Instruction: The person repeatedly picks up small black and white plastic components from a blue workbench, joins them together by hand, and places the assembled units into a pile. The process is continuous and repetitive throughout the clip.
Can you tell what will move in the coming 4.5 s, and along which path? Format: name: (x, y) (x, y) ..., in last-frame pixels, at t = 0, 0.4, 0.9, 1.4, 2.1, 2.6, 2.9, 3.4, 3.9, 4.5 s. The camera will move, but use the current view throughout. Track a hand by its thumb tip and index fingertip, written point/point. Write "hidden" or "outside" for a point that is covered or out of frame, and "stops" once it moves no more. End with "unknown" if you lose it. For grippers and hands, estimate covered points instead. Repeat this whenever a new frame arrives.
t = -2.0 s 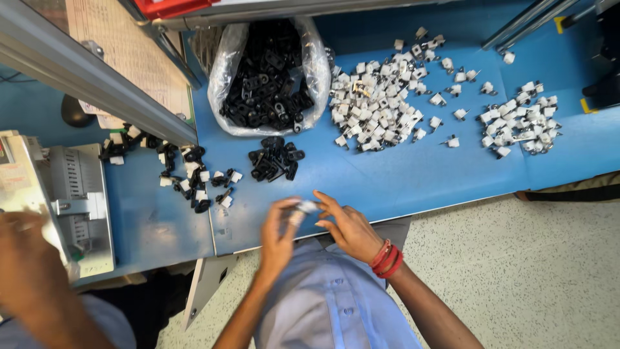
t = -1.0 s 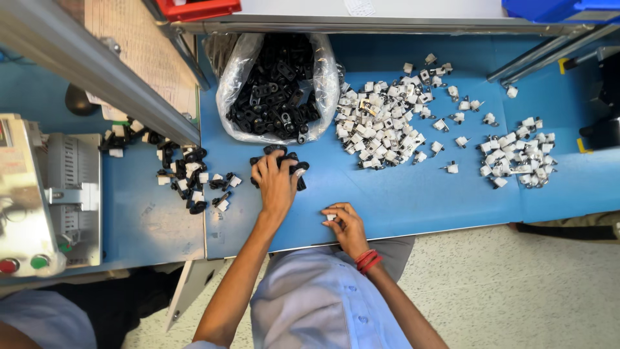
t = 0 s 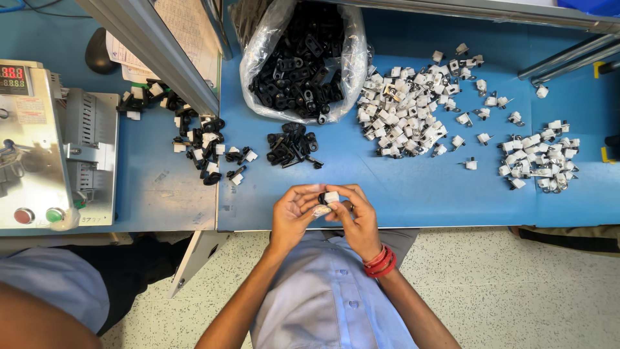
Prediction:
small white plastic component: (331, 198) (339, 224) (337, 236) (365, 219) (393, 204) (383, 203) (401, 223) (412, 251) (403, 232) (309, 194)
black oblong plastic component: (322, 199) (323, 223) (330, 230) (355, 212) (381, 201) (366, 200) (371, 215) (362, 224) (373, 215) (296, 192)
left hand: (321, 209)/(316, 190) (324, 209)/(331, 220) (334, 221)/(335, 211) (337, 222)/(334, 207) (334, 216)/(346, 208) (334, 207)/(343, 210) (328, 215)/(330, 217) (304, 216)/(310, 213) (316, 229)/(324, 219) (272, 206)/(278, 189)
right hand: (333, 204)/(330, 188) (345, 222)/(339, 213) (349, 226)/(347, 212) (351, 225)/(356, 204) (355, 217)/(380, 208) (358, 210)/(370, 206) (349, 233)/(354, 220) (340, 255)/(350, 234) (337, 251)/(353, 226) (322, 219)/(330, 188)

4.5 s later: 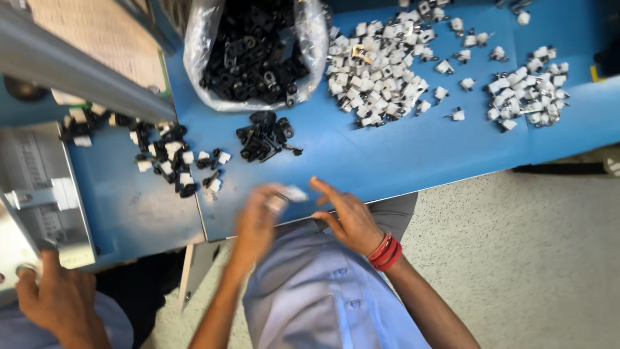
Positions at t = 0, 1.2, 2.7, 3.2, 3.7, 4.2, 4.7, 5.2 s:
small white plastic component: (296, 195) hidden (121, 172) stops
black oblong plastic component: (283, 196) hidden (117, 181) stops
small white plastic component: hidden (350, 165) (341, 234) (348, 238) (347, 225) (341, 223) (345, 234) (351, 227)
black oblong plastic component: hidden (313, 156) (332, 233) (339, 230) (332, 218) (328, 216) (338, 217) (345, 211)
left hand: (264, 206)/(267, 188) (312, 164)/(312, 152) (324, 248)/(323, 240) (334, 237)/(338, 232) (326, 225)/(332, 216) (324, 218)/(327, 212) (315, 223)/(327, 209) (328, 222)/(334, 206)
right hand: (319, 210)/(320, 176) (344, 178)/(353, 171) (345, 243)/(338, 223) (342, 246)/(352, 228) (336, 228)/(345, 213) (331, 237)/(340, 215) (336, 252)/(345, 220) (335, 248)/(351, 214)

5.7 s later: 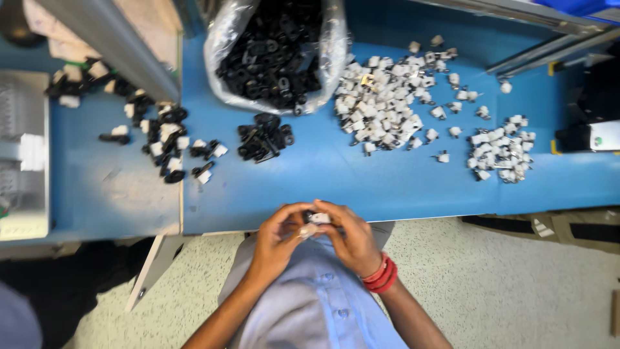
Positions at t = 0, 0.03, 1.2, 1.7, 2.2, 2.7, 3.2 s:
small white plastic component: hidden hidden (342, 207) (348, 246) (353, 265) (362, 228) (363, 225)
black oblong plastic component: hidden hidden (305, 179) (327, 241) (349, 278) (350, 229) (356, 218)
left hand: (310, 226)/(309, 201) (302, 224)/(301, 200) (304, 176)/(306, 162) (324, 229)/(337, 241) (336, 269)/(346, 254) (345, 235)/(345, 220) (339, 229)/(344, 222)
right hand: (321, 226)/(320, 200) (319, 226)/(319, 198) (340, 211)/(341, 202) (353, 243)/(348, 238) (358, 265)/(353, 253) (361, 235)/(365, 218) (356, 231)/(377, 221)

